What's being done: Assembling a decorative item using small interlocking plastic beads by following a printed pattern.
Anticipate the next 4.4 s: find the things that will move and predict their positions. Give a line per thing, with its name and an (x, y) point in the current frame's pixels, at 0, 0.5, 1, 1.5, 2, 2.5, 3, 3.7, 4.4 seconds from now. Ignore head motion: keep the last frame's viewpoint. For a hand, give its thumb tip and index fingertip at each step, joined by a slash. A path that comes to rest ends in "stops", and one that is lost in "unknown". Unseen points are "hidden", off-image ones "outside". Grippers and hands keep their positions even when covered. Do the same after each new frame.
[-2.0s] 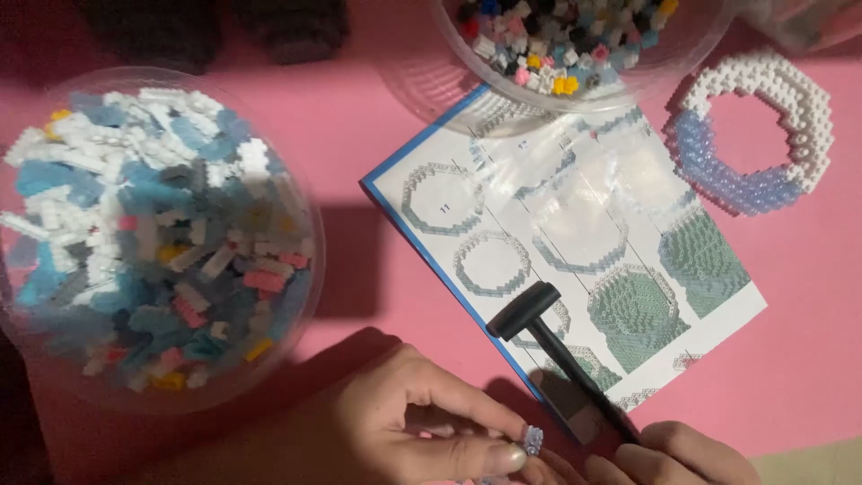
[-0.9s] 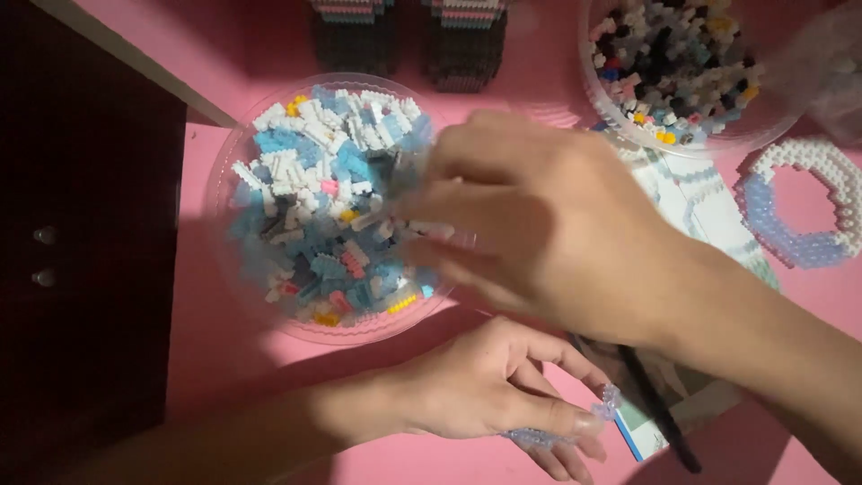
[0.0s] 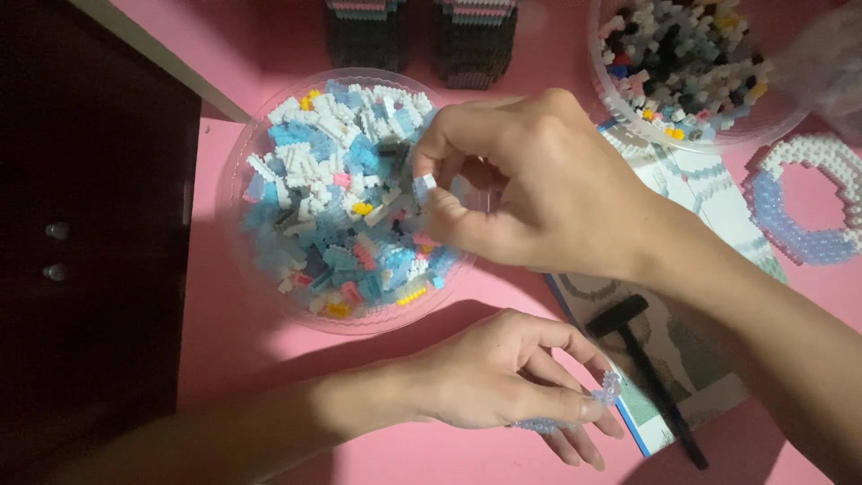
translucent blue curved bead strip: (559, 423) (564, 422) (607, 383) (614, 374) (597, 385) (587, 410) (586, 415) (585, 417) (594, 405)
long white bead brick: (426, 186) (465, 165) (749, 380) (738, 374) (734, 392) (629, 408) (599, 419) stops
left hand: (601, 408)/(603, 391) (603, 405)/(605, 398) (615, 388)/(619, 402) (618, 385)/(619, 395) (603, 386)/(609, 400) (597, 424)/(587, 439) (603, 426)/(585, 464) (602, 429)/(590, 463) (602, 427)/(538, 404)
right hand: (430, 203)/(435, 189) (443, 195)/(460, 171) (729, 386)/(712, 377) (732, 372)/(742, 366) (736, 403)/(724, 381) (636, 413)/(620, 406) (608, 417)/(589, 415) (605, 407)/(594, 429) (609, 407)/(598, 425)

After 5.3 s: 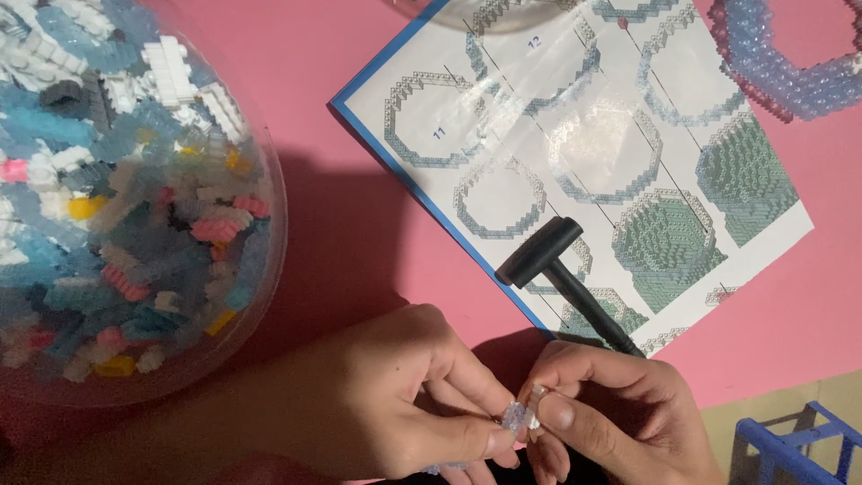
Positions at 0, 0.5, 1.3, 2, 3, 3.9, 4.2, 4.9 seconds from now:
translucent blue curved bead strip: (512, 420) (438, 473) (433, 481) (497, 411) (451, 462) (529, 417) (535, 422) (536, 411)
long white bead brick: (535, 407) (530, 405) (525, 411) (515, 391) (526, 391) (548, 402) (559, 411) (569, 401)
left hand: (522, 449)/outside (520, 442)/outside (505, 440)/outside (494, 432)/(441, 477) (518, 442)/(524, 449) (533, 458)/(546, 441) (528, 447)/(483, 460) (534, 432)/(565, 401)
right hand: (541, 397)/(525, 417) (536, 398)/(522, 406) (529, 401)/(516, 413) (515, 398)/(507, 399) (563, 431)/(569, 379) (517, 467)/(578, 377) (550, 422)/(545, 372) (551, 409)/(547, 388)

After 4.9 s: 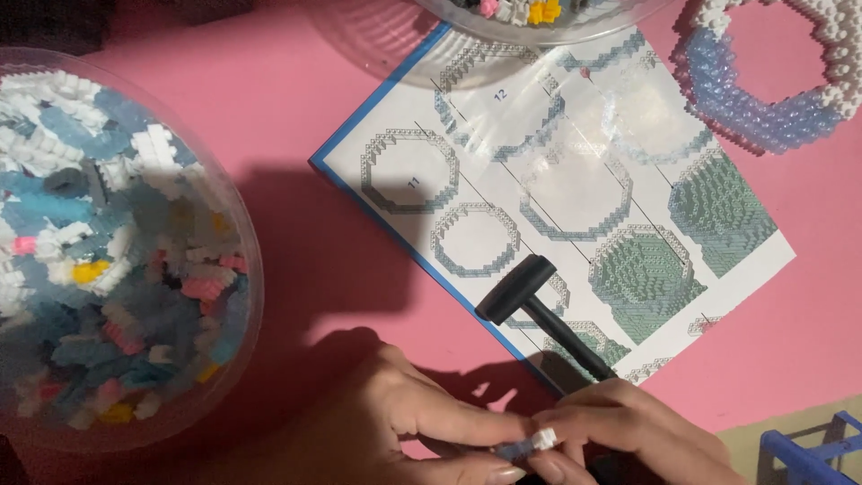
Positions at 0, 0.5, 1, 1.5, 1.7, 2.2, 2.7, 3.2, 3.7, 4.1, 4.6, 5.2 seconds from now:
translucent blue curved bead strip: (512, 450) (515, 459) (517, 458) (510, 458) (508, 448) (498, 458) (439, 450) (366, 440) (397, 413) (381, 430) (382, 410) (383, 392)
long white bead brick: (544, 439) (536, 448) (539, 436) (533, 437) (529, 430) (516, 449) (516, 434) (517, 418) (517, 402) (511, 403) (503, 405) (493, 407)
left hand: (505, 474)/(538, 441) (509, 476)/(518, 461) (513, 470)/(522, 448) (508, 469)/(494, 476) (499, 471)/(523, 444) (490, 479)/(496, 462) outside/(530, 479) (516, 473)/(524, 401) (531, 428)/(540, 386) (519, 443)/(536, 411) unknown
right hand: (530, 445)/(525, 424) (520, 455)/(513, 446) (491, 403)/(496, 382) (551, 284)/(578, 291) (549, 479)/(532, 398) (536, 448)/(506, 419) (643, 480)/outside (528, 463)/(509, 451) outside outside (419, 298)/(427, 302) (620, 281)/(622, 251)

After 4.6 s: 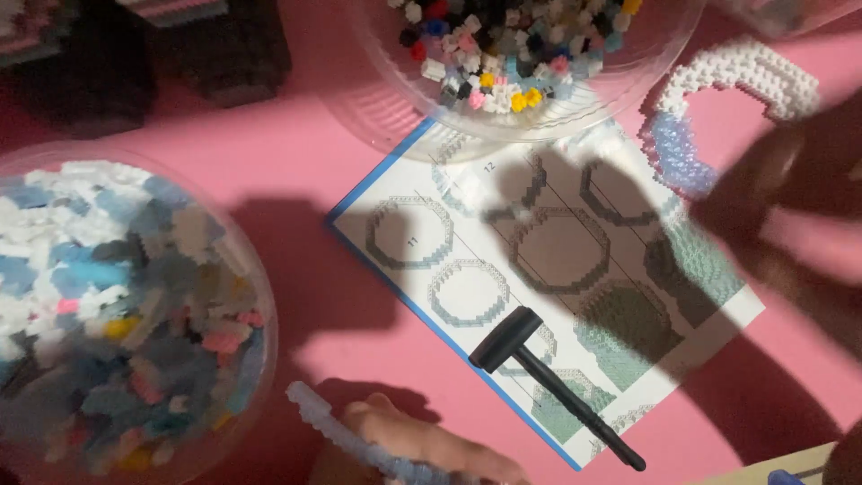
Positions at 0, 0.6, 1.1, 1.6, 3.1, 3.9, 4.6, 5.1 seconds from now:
translucent blue curved bead strip: (376, 459) (377, 439) (383, 426) (395, 444) (394, 457) (386, 455) (380, 439) (378, 436)
long white bead brick: (488, 453) (479, 455) (486, 440) outside outside outside outside (483, 482)
small white bead brick: hidden (587, 315) (583, 321) outside outside (496, 479) (499, 477) (500, 471)
right hand: (415, 339)/(422, 343) (596, 334)/(597, 306) (574, 354)/(596, 317) outside (509, 484)/outside (511, 471)/outside (518, 468)/outside (517, 466)/outside

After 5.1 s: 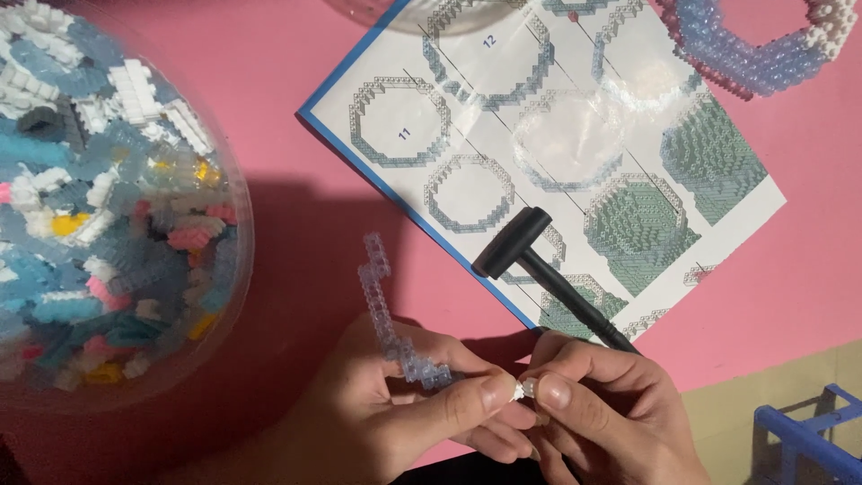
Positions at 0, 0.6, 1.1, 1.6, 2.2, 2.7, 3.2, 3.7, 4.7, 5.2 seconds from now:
translucent blue curved bead strip: (401, 353) (401, 355) (399, 359) (408, 352) (428, 423) (451, 458) (452, 467) (459, 473) outside (509, 373)
long white bead brick: (519, 391) (515, 389) (514, 388) (524, 390) (531, 426) (526, 444) (528, 452) (529, 451) (589, 388) (622, 354)
small white bead brick: (529, 387) (525, 387) (521, 385) (533, 386) (551, 429) (546, 449) (549, 455) (549, 455) (610, 379) (642, 339)
left hand: (510, 386)/(530, 401) (503, 388)/(528, 400) (502, 395)/(525, 401) (511, 393)/(516, 406) (533, 442)/(533, 425) (536, 459)/(523, 437) (531, 468)/(524, 433) (526, 466)/(523, 426) outside/(549, 464) (519, 384)/(525, 377)
right hand: (549, 380)/(536, 402) (543, 381)/(529, 402) (536, 380)/(523, 400) (551, 383)/(534, 395) (547, 440)/(535, 407) (544, 455)/(536, 428) (546, 459)/(537, 430) (537, 460)/(542, 428) outside (593, 411)/(647, 314)

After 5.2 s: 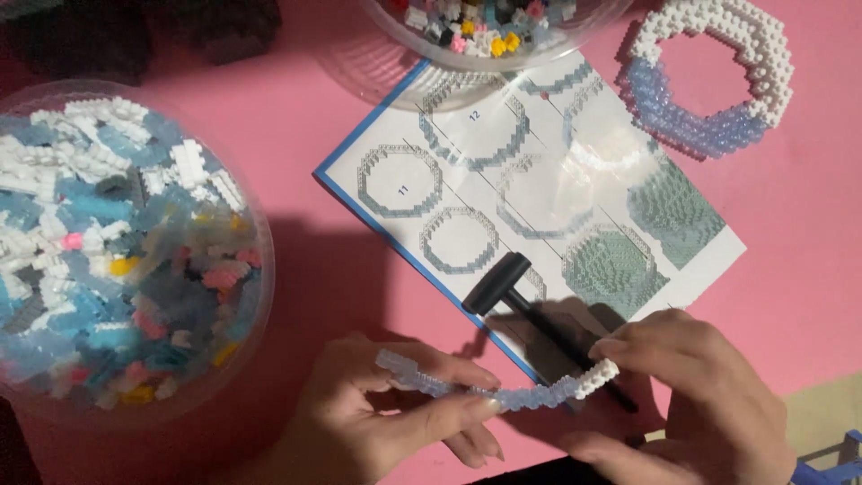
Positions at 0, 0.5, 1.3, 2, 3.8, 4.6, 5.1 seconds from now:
translucent blue curved bead strip: (492, 399) (491, 393) (396, 380) (393, 366) (414, 348) (433, 357) (432, 355)
long white bead brick: (590, 383) (582, 357) (536, 375) (488, 394) (504, 382) (500, 419) (494, 418)
small white bead brick: (607, 369) (591, 341) (544, 365) (495, 391) (512, 381) (507, 420) (502, 421)
white bead brick: hidden hidden hidden hidden (629, 423) (516, 409) (506, 408)
left hand: (497, 407)/(504, 402) (498, 405)/(503, 389) (498, 421)/(508, 408) (478, 402)/(510, 395) (488, 372)/(528, 392) (493, 403)/(506, 452) (488, 399)/(489, 465)
right hand: (569, 437)/(616, 347) (556, 386)/(596, 330) (496, 461)/(492, 417) (10, 267)/(79, 283) (634, 429)/(640, 432) (535, 417)/(522, 409) (527, 414)/(514, 403)

